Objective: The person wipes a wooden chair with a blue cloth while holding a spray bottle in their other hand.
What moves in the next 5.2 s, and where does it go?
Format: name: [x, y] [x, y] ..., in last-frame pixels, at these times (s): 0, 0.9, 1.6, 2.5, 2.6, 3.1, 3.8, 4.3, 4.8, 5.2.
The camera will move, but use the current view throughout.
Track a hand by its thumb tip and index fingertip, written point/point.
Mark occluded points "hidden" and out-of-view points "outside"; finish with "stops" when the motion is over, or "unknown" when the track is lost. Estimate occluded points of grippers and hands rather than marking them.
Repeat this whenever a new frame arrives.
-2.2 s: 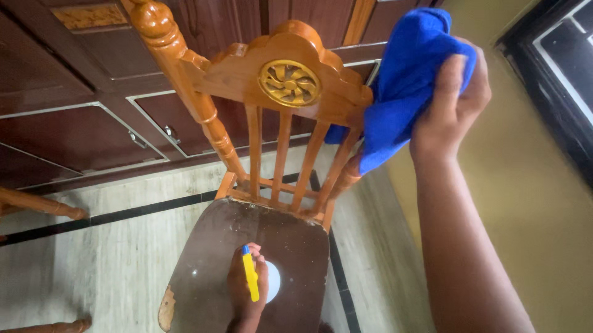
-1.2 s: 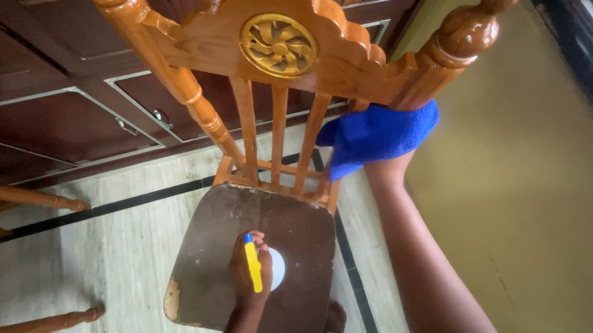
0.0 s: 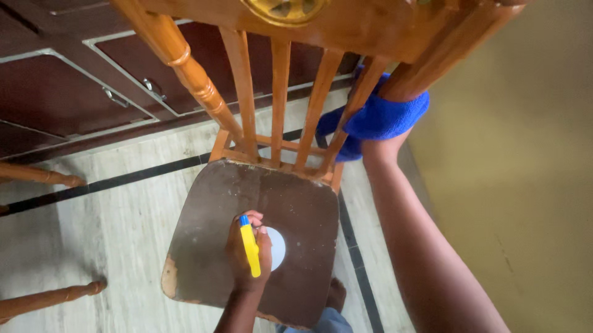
blue cloth: [382, 117] [366, 130] [350, 158] [346, 206] [341, 217] [325, 229] [308, 288] [266, 282] [259, 272] [215, 298]
spray bottle with yellow head: [258, 247] [259, 246] [259, 243] [258, 244] [257, 246] [257, 252] outside outside outside outside
left hand: [261, 228]/[258, 225] [263, 229]/[259, 219] [265, 225]/[260, 222] [262, 227]/[257, 224] [261, 229]/[256, 225] [260, 233]/[255, 231] [214, 318]/[208, 315] outside outside outside
right hand: [369, 90]/[380, 84] [349, 107]/[355, 98] [329, 157]/[334, 156] [333, 214]/[334, 211] [329, 221]/[330, 212] [324, 273]/[315, 257] [320, 318]/[301, 309] [276, 280]/[267, 258] [258, 256]/[248, 240] [207, 281]/[201, 253]

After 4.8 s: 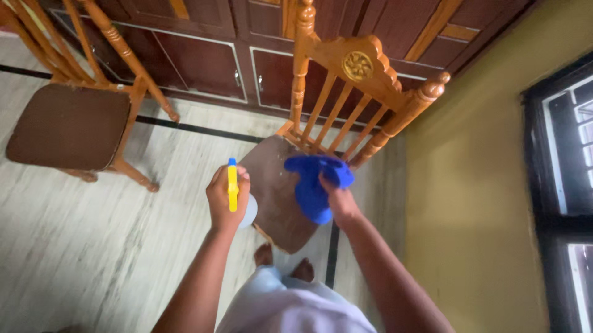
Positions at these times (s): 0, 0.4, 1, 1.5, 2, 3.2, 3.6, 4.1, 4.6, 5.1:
blue cloth: [315, 183] [304, 173] [244, 145] [167, 143] [106, 122] [3, 71] outside outside outside outside
spray bottle with yellow head: [237, 196] [203, 201] [112, 189] [23, 208] outside outside outside outside outside outside
left hand: [243, 176]/[241, 172] [207, 178]/[204, 176] [116, 168]/[114, 166] [27, 184]/[26, 183] outside outside outside outside outside outside
right hand: [322, 172]/[315, 170] [312, 159]/[304, 156] [254, 129]/[244, 131] [171, 127]/[175, 130] [105, 103]/[113, 112] outside/[0, 61] outside outside outside outside

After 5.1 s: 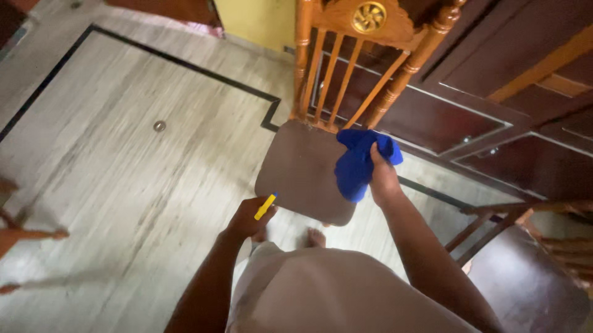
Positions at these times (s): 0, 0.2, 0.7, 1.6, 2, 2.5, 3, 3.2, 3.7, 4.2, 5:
blue cloth: [361, 161] [363, 166] [371, 192] [382, 212] [384, 209] [373, 202] [365, 196] [364, 197] [362, 196] [367, 197] [388, 194]
spray bottle with yellow head: [261, 215] [257, 212] [247, 211] [260, 216] [258, 226] [240, 228] [227, 226] [225, 220] [227, 211] [242, 210] [260, 192]
left hand: [274, 210]/[272, 205] [272, 210]/[269, 205] [258, 215]/[255, 213] [268, 219]/[265, 221] [267, 231]/[265, 231] [249, 229]/[246, 227] [237, 225]/[232, 224] [237, 217]/[232, 220] [245, 203]/[239, 207] [259, 205]/[261, 202] [281, 179]/[278, 176]
right hand: [376, 143]/[362, 142] [382, 151]/[370, 148] [394, 183]/[384, 180] [409, 207]/[396, 200] [409, 203]/[397, 198] [397, 194]/[385, 192] [386, 186]/[374, 183] [385, 186]/[371, 183] [383, 184]/[371, 181] [389, 186]/[378, 182] [406, 189]/[399, 182]

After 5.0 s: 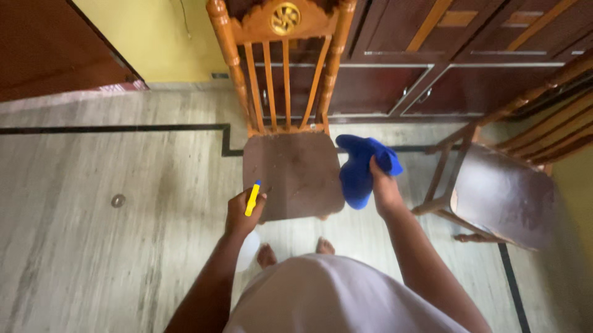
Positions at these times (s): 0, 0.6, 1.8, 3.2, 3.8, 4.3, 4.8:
blue cloth: [362, 167] [362, 156] [365, 160] [384, 166] [381, 166] [375, 165] [371, 164]
spray bottle with yellow head: [249, 216] [244, 195] [265, 183] [280, 192] [276, 194] [278, 190] [276, 197]
left hand: [264, 196]/[259, 195] [253, 168]/[249, 171] [282, 160]/[274, 165] [298, 173]/[289, 181] [295, 176]/[286, 182] [294, 170]/[286, 179] [292, 179]/[285, 183]
right hand: [375, 157]/[366, 154] [375, 146]/[361, 145] [380, 148]/[374, 145] [404, 153]/[393, 152] [399, 154]/[388, 151] [393, 154]/[384, 153] [389, 153]/[379, 151]

